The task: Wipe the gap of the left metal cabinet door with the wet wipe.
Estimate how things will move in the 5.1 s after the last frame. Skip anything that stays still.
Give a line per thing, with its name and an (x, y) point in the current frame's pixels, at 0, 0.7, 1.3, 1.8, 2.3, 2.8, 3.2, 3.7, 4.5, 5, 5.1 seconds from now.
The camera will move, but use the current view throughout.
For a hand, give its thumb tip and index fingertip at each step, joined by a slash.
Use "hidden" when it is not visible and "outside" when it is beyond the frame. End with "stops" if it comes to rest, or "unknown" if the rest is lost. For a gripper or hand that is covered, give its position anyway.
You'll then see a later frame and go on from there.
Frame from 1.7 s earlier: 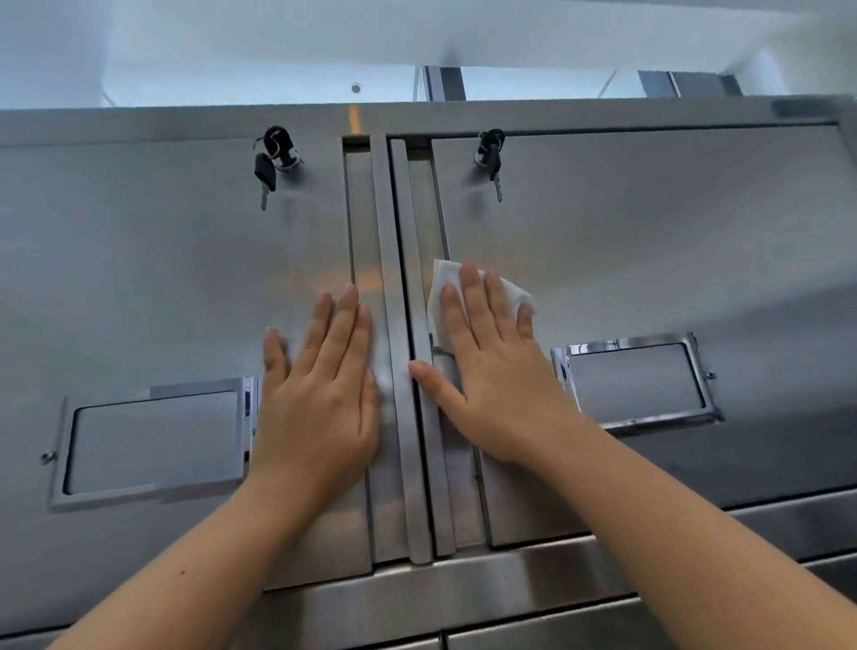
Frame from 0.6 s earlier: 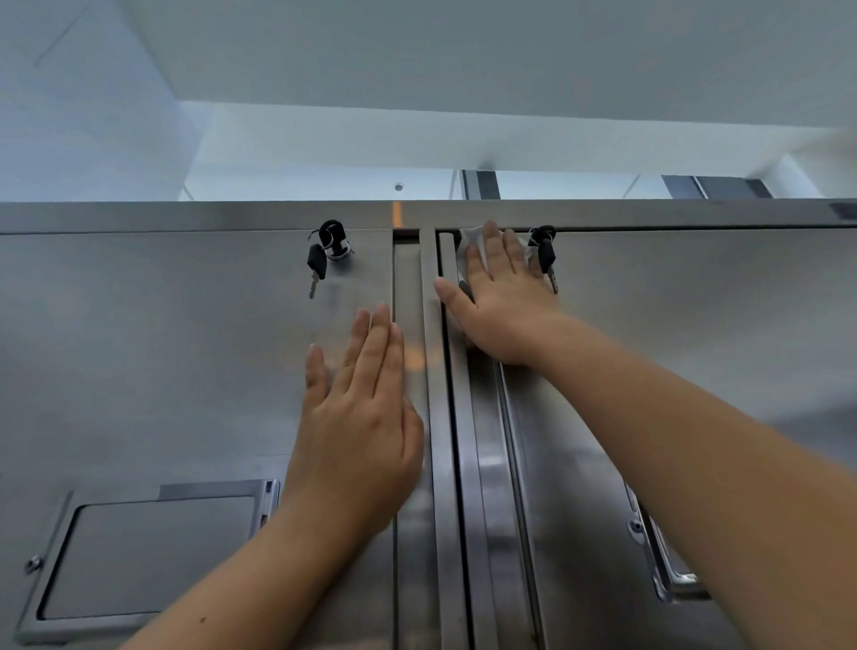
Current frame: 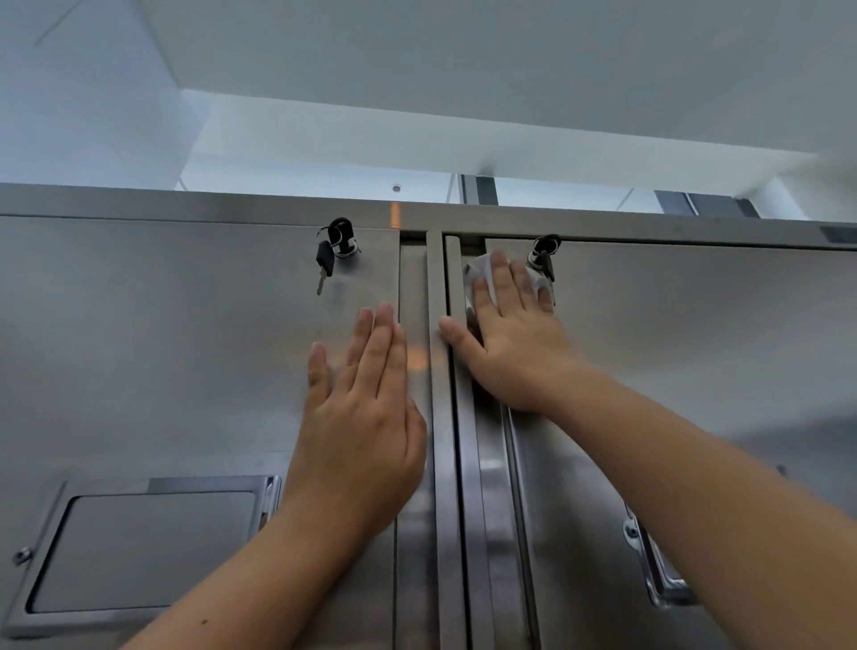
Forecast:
white wet wipe: (503, 283) (515, 352) (538, 524) (554, 587) (556, 590) (534, 632) (489, 549) (484, 472) (466, 382) (461, 326) (463, 330)
left hand: (404, 392)/(391, 323) (410, 395)/(391, 324) (405, 417)/(380, 334) (416, 530)/(391, 421) (405, 561)/(387, 449) (400, 561)/(384, 453) (401, 552)/(380, 455) (401, 554)/(384, 454) (397, 548)/(385, 460) (404, 476)/(393, 379) (404, 478)/(392, 382)
right hand: (440, 317)/(474, 261) (448, 403)/(481, 323) (458, 604)/(501, 504) outside/(518, 546) outside/(520, 523) outside/(505, 577) (420, 648)/(465, 476) (399, 539)/(455, 413) (417, 445)/(441, 337) (408, 363)/(434, 284) (412, 374)/(436, 289)

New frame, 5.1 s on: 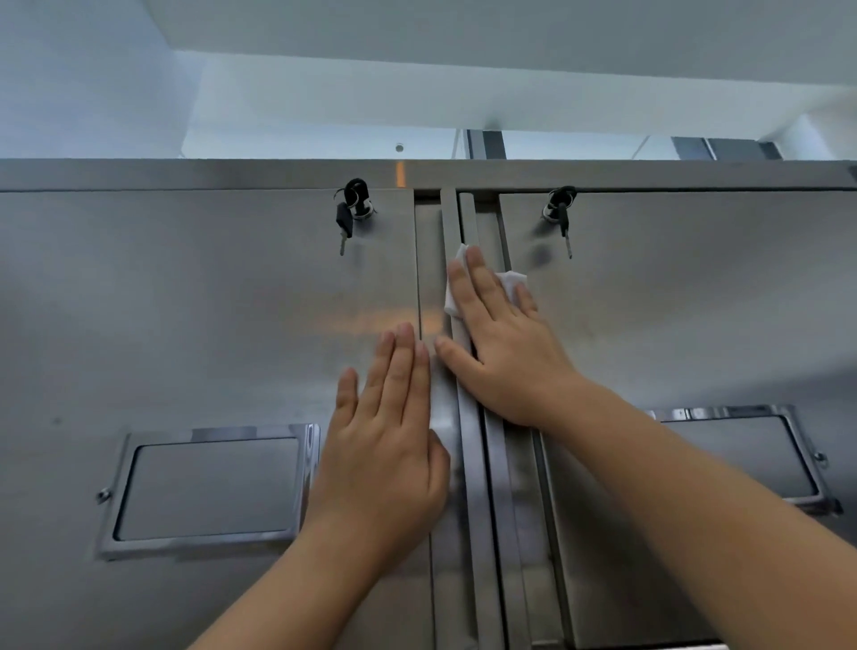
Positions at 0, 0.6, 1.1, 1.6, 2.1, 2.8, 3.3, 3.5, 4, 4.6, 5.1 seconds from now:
white wet wipe: (481, 285) (476, 272) (470, 238) (474, 278) (496, 449) (520, 609) outside outside outside outside outside
left hand: (430, 424)/(414, 337) (427, 426)/(413, 344) (428, 429)/(413, 344) (429, 422)/(412, 339) (429, 423)/(411, 338) (451, 488)/(425, 390) outside outside outside outside unknown
right hand: (433, 330)/(453, 246) (432, 315)/(447, 235) (421, 269)/(446, 203) (432, 303)/(449, 238) (466, 513)/(468, 400) outside/(481, 544) outside/(495, 642) outside/(494, 635) outside outside unknown

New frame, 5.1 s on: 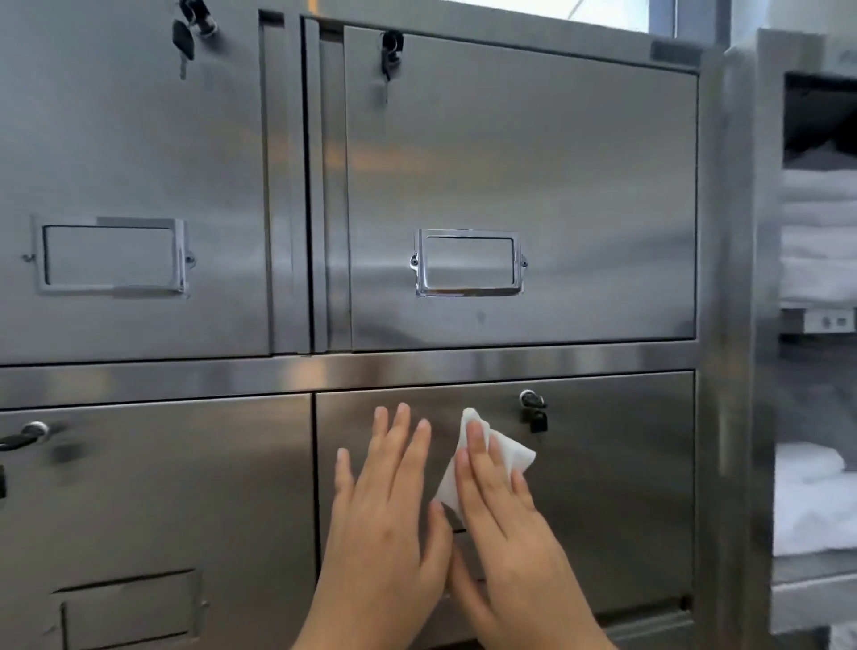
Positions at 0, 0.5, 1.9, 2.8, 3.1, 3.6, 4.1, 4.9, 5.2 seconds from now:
white wet wipe: (483, 461) outside outside outside outside outside outside outside outside
left hand: (430, 500)/(427, 417) outside/(222, 632) outside outside outside outside outside outside outside
right hand: (449, 526)/(466, 443) outside/(316, 612) outside outside outside outside outside outside outside

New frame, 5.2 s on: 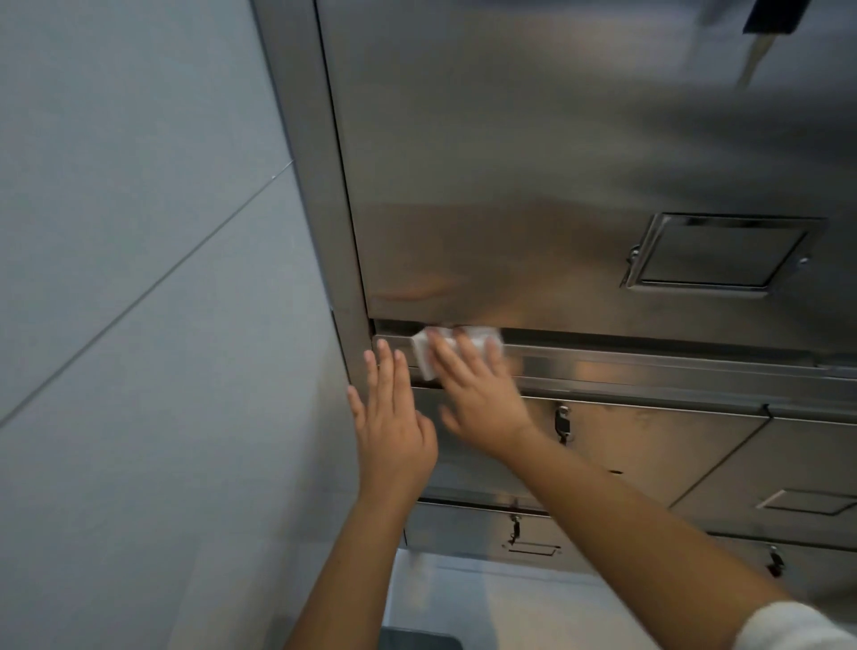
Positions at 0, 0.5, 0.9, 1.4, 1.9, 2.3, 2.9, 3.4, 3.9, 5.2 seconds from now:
white wet wipe: (457, 351) (574, 360) (552, 357) (738, 373) (715, 372) (734, 373) (778, 378) (776, 380) (805, 381) outside
left hand: (410, 410)/(390, 352) (456, 424)/(445, 356) (523, 416)/(523, 343) (600, 424)/(606, 351) (639, 436)/(639, 364) (656, 450)/(670, 368) (715, 460)/(720, 373) (699, 465)/(713, 381) (742, 440)/(762, 357) outside
right hand: (447, 417)/(437, 352) (574, 416)/(558, 352) (537, 429)/(529, 356) (699, 431)/(710, 361) (698, 431)/(697, 359) (678, 427)/(707, 359) (729, 447)/(759, 366) (759, 442)/(763, 368) (796, 438)/(793, 369) outside

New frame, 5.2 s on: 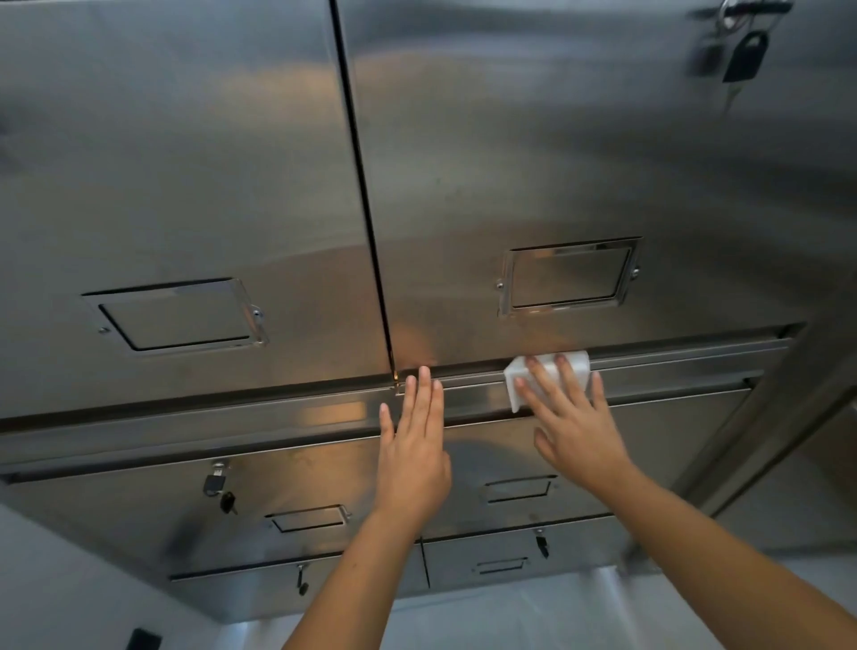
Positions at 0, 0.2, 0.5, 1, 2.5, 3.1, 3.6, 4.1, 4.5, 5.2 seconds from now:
white wet wipe: (546, 378) (496, 383) (541, 378) (524, 379) (728, 356) (763, 352) (745, 354) (649, 364) (579, 372) (484, 384)
left hand: (432, 445)/(427, 370) (448, 475)/(446, 385) (462, 434)/(463, 370) (504, 437)/(498, 367) (617, 433)/(620, 363) (634, 426)/(629, 363) (630, 433)/(629, 363) (610, 437)/(612, 365) (546, 447)/(534, 378) (427, 440)/(419, 375)
right hand: (544, 432)/(525, 374) (488, 446)/(471, 379) (545, 433)/(522, 373) (521, 434)/(500, 374) (707, 410)/(703, 353) (739, 402)/(739, 346) (719, 401)/(714, 349) (616, 422)/(618, 363) (551, 434)/(550, 371) (458, 450)/(452, 383)

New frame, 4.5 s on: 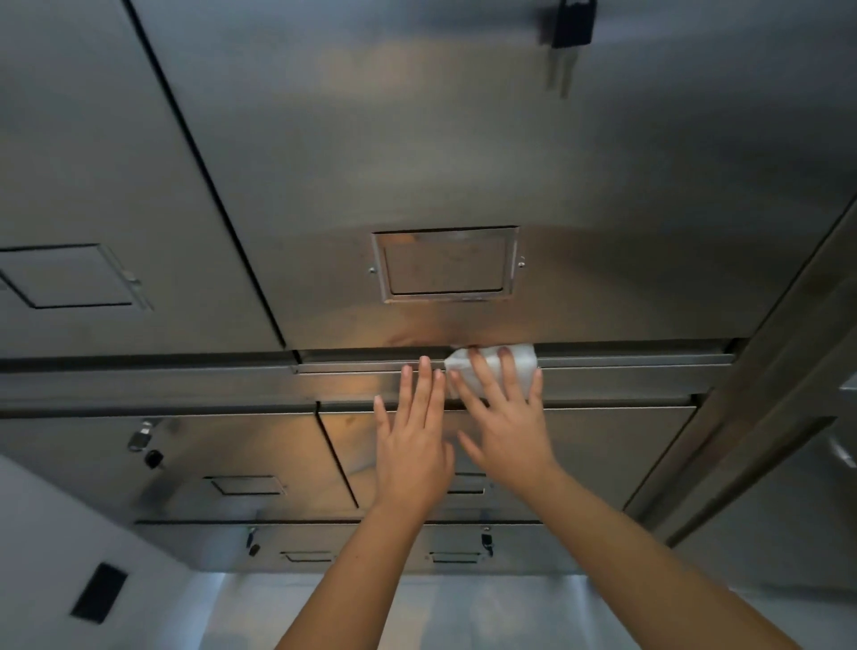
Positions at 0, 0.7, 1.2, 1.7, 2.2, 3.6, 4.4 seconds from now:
white wet wipe: (491, 370) (391, 372) (334, 373) (268, 369) (247, 378) (124, 382) (32, 383)
left hand: (442, 443)/(433, 371) (315, 422)/(303, 356) (244, 424)/(219, 356) (187, 467)/(179, 381) (140, 463)/(130, 382) (62, 448)/(45, 371) outside
right hand: (456, 430)/(459, 366) (359, 436)/(355, 368) (291, 426)/(312, 372) (240, 429)/(249, 370) (240, 431)/(220, 373) (108, 428)/(89, 370) (31, 434)/outside

